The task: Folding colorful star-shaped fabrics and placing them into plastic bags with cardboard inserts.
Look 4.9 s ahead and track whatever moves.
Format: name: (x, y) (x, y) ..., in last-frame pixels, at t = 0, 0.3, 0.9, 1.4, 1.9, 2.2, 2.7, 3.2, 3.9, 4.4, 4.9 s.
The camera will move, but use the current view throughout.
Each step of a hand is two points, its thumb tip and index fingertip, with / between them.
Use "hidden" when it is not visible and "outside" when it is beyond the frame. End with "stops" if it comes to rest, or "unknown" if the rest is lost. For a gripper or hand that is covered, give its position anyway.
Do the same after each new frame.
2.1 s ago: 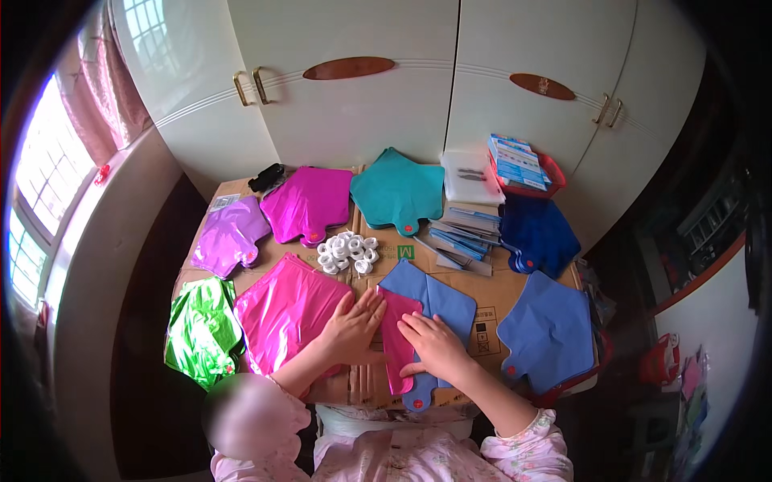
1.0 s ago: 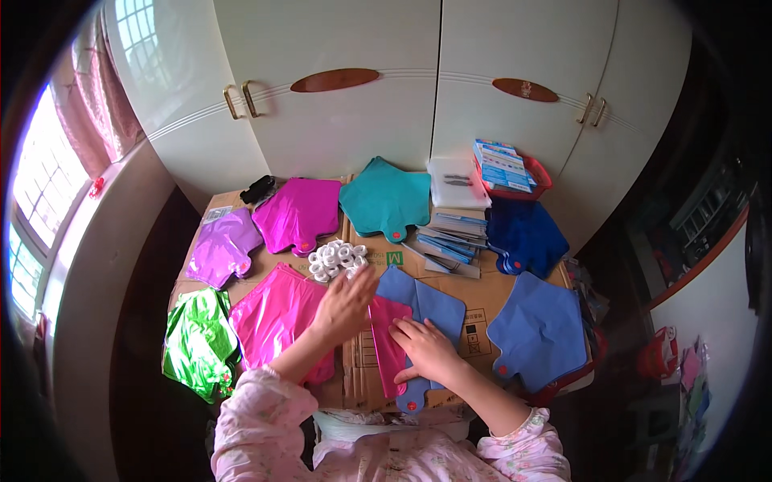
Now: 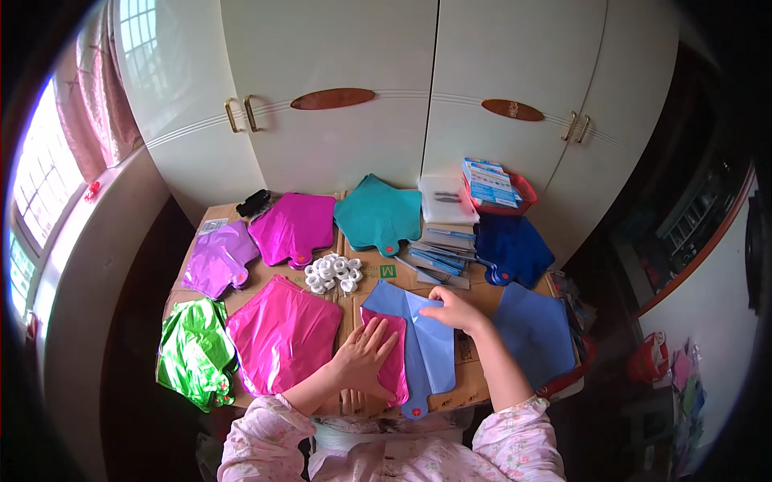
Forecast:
left hand: (393, 396)/(394, 332) (393, 398)/(400, 335) (392, 396)/(395, 336) (384, 382)/(386, 338) (379, 329)/(369, 325) (379, 329)/(369, 325) (379, 331)/(369, 326) (379, 330)/(369, 324) (380, 326)/(370, 324) (377, 327)/(372, 320) (375, 322)/(366, 313)
right hand: (419, 314)/(426, 302) (430, 326)/(448, 292) (387, 376)/(396, 341) (392, 380)/(391, 350) (413, 344)/(419, 320) (419, 325)/(434, 304) (419, 363)/(426, 336) (414, 338)/(412, 331) (404, 348)/(395, 339) (404, 362)/(402, 344) (401, 363)/(397, 344)

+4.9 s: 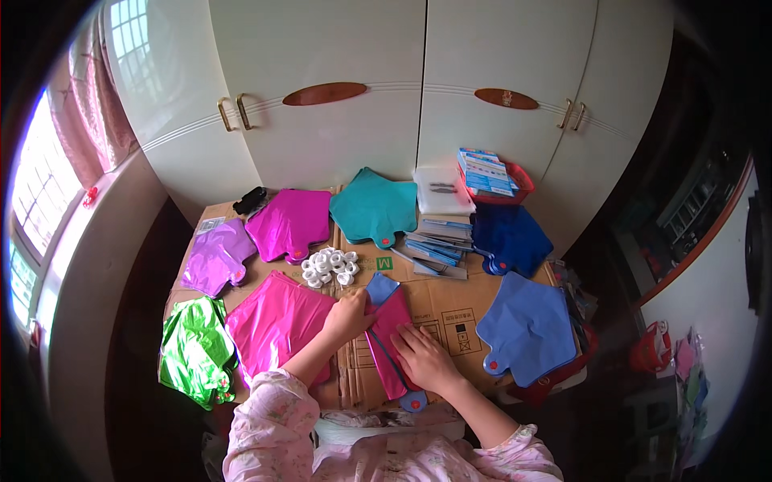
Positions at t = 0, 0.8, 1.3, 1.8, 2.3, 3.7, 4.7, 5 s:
pink and blue stack of foil stars: (393, 340) (394, 340) (392, 341) (390, 342) (392, 344) (395, 351) (409, 372) (410, 374)
left hand: (373, 315)/(364, 307) (396, 312)/(402, 293) (379, 311)/(357, 281) (380, 351)/(363, 345) (382, 354)/(367, 347) (378, 353)/(371, 348) (370, 373)/(382, 353) (375, 383)/(382, 355)
right hand: (400, 356)/(396, 337) (401, 359)/(392, 345) (402, 359)/(393, 345) (404, 368)/(396, 361) (405, 363)/(405, 351) (409, 360)/(409, 346) (407, 379)/(408, 352) (410, 385)/(407, 352)

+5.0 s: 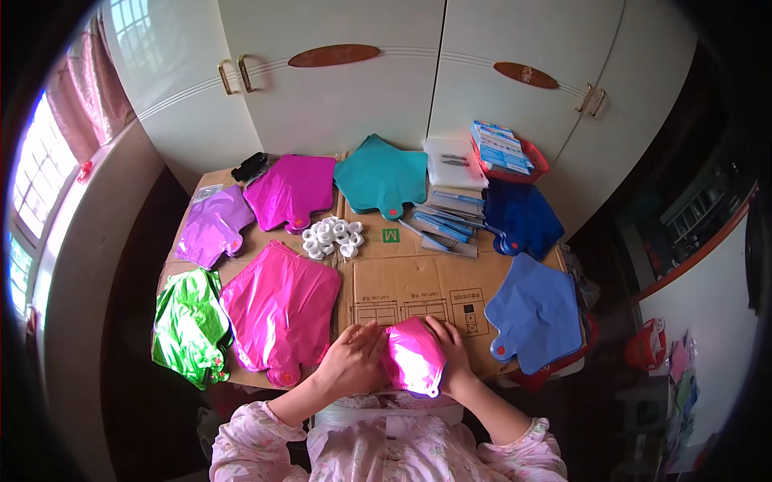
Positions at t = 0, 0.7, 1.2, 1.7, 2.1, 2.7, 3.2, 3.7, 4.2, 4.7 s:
pink and blue stack of foil stars: (413, 354) (416, 358) (415, 359) (411, 358) (412, 372) (395, 355) (390, 346) stops
left hand: (377, 363)/(384, 334) (389, 379)/(387, 335) (390, 380)/(387, 336) (391, 398)/(393, 359) (388, 398)/(403, 381) (369, 360)/(367, 369) (363, 349)/(361, 360) (363, 344)/(357, 355) (366, 347)/(366, 347) (368, 342)/(370, 344)
right hand: (412, 366)/(411, 331) (416, 328)/(404, 322) (426, 353)/(405, 347) (430, 353)/(408, 345) (436, 375)/(411, 365) (420, 346)/(414, 340) (411, 348)/(413, 342) (410, 345)/(409, 341) (417, 333)/(418, 316) (410, 334)/(412, 327)

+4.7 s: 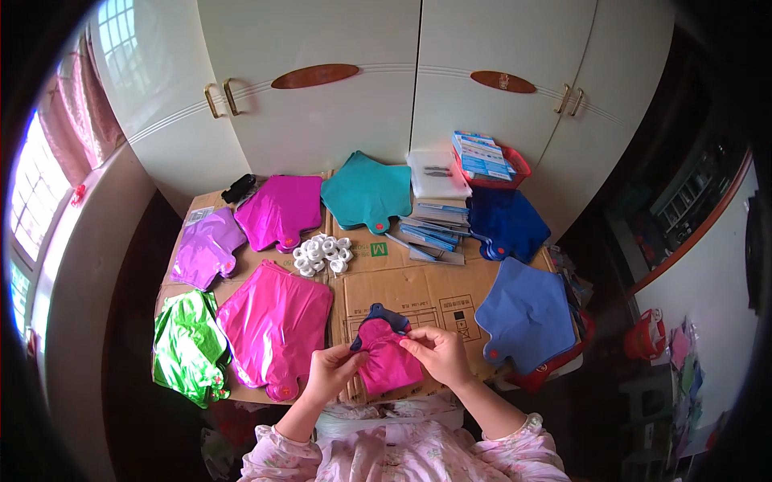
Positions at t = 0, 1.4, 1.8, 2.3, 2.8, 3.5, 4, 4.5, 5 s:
pink and blue stack of foil stars: (386, 352) (399, 349) (400, 354) (401, 353) (399, 354) (402, 356) (404, 351) (391, 359) (390, 358)
left hand: (363, 354)/(365, 355) (371, 342)/(374, 334) (375, 361)/(375, 355) (375, 362)/(379, 351) (374, 363)/(380, 346) (405, 378)/(389, 339) (398, 384)/(386, 349) (384, 385)/(381, 362) (410, 273)/(410, 269)
right hand: (402, 343)/(404, 336) (412, 322)/(408, 320) (403, 333)/(397, 324) (408, 342)/(406, 334) (407, 341)/(410, 338) (408, 343)/(399, 329) (426, 339)/(421, 318) (392, 378)/(388, 338) (385, 393)/(380, 348)

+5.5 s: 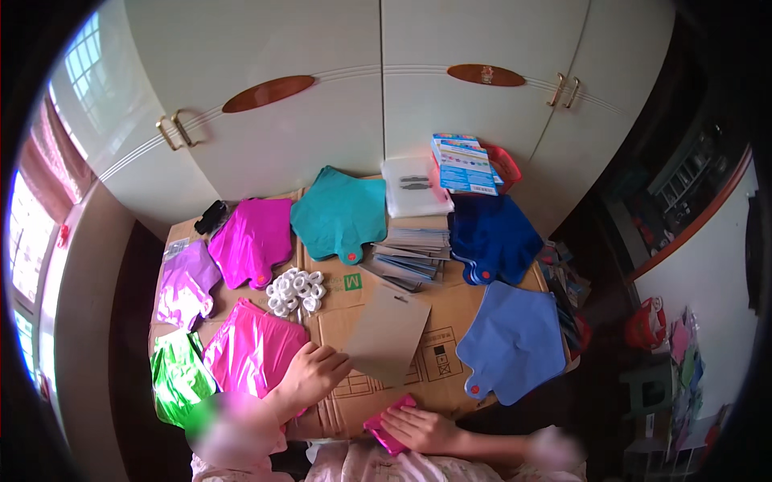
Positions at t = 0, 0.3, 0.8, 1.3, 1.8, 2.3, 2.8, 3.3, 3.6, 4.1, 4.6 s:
pink and blue stack of foil stars: (393, 424) (396, 359) (365, 361) (364, 357) (369, 362) (369, 365) (370, 359) (371, 358) (370, 359) stops
cardboard insert with blue flap: (387, 333) (367, 348) (371, 350) (373, 349) (374, 352) (373, 354) (370, 348) stops
small white ribbon roll: (311, 304) (311, 304) (311, 304) (311, 304) (311, 304) (311, 304) (311, 304) (311, 304) (357, 328) (365, 333) (358, 346)
left hand: (338, 374)/(348, 363) (325, 401)/(326, 386) (357, 411)/(349, 381) (367, 413)/(357, 381) (368, 422)/(374, 386) (374, 424)/(379, 386) (394, 423)/(387, 382) (400, 417)/(390, 378) stops
right hand: (400, 433)/(387, 419) (396, 354)/(395, 340) (359, 354)/(367, 331) (361, 361)/(360, 324) (387, 368)/(356, 339) (393, 378)/(348, 343) (340, 296)/(336, 288) (321, 308)/(322, 307) (371, 330)/(371, 328) (370, 346)/(373, 320) (366, 347)/(367, 340)

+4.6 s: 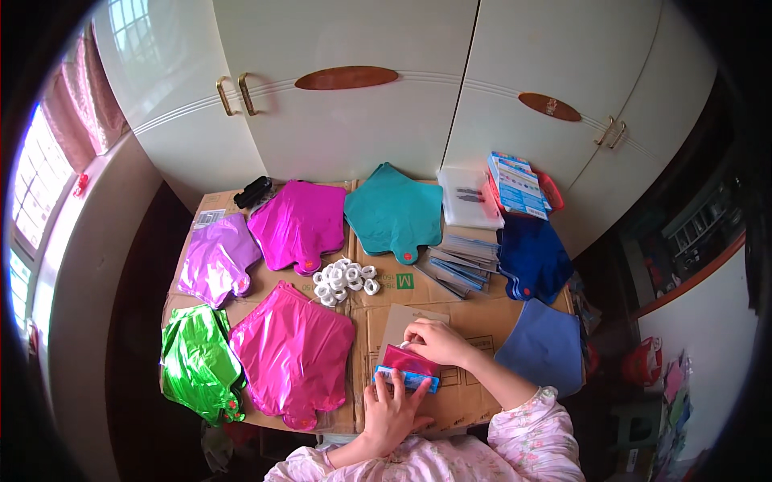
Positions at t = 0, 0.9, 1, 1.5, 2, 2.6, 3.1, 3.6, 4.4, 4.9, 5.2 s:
pink and blue stack of foil stars: (410, 364) (410, 360) (410, 360) (409, 361) (408, 363) (412, 356) (409, 357) (413, 355) (389, 358) (401, 379) (412, 385)
cardboard insert with blue flap: (411, 348) (412, 347) (412, 347) (411, 349) (411, 348) (412, 345) (410, 346) (413, 344) (395, 343) (406, 367) (417, 373)
clear plastic bag: (469, 198) (469, 198) (469, 198) (469, 198) (469, 198) (469, 198) (466, 196) (471, 199) (447, 328) stops
left hand: (429, 418)/(429, 380) (428, 418)/(429, 379) (429, 418)/(429, 379) (426, 405)/(427, 376) (411, 396)/(426, 379) (413, 393)/(427, 375) (413, 392)/(427, 376) (418, 383)/(425, 371) (383, 385)/(392, 369) (399, 410)/(412, 398) (413, 415)/(421, 403)
right hand: (408, 346)/(410, 340) (407, 356)/(408, 354) (407, 355)/(409, 350) (384, 331)/(384, 311) (383, 329)/(376, 304) (463, 227)/(461, 203) (471, 220)/(470, 222) (475, 215)/(481, 214) (454, 347)/(457, 334) (454, 344)/(452, 336) (438, 348)/(437, 345)

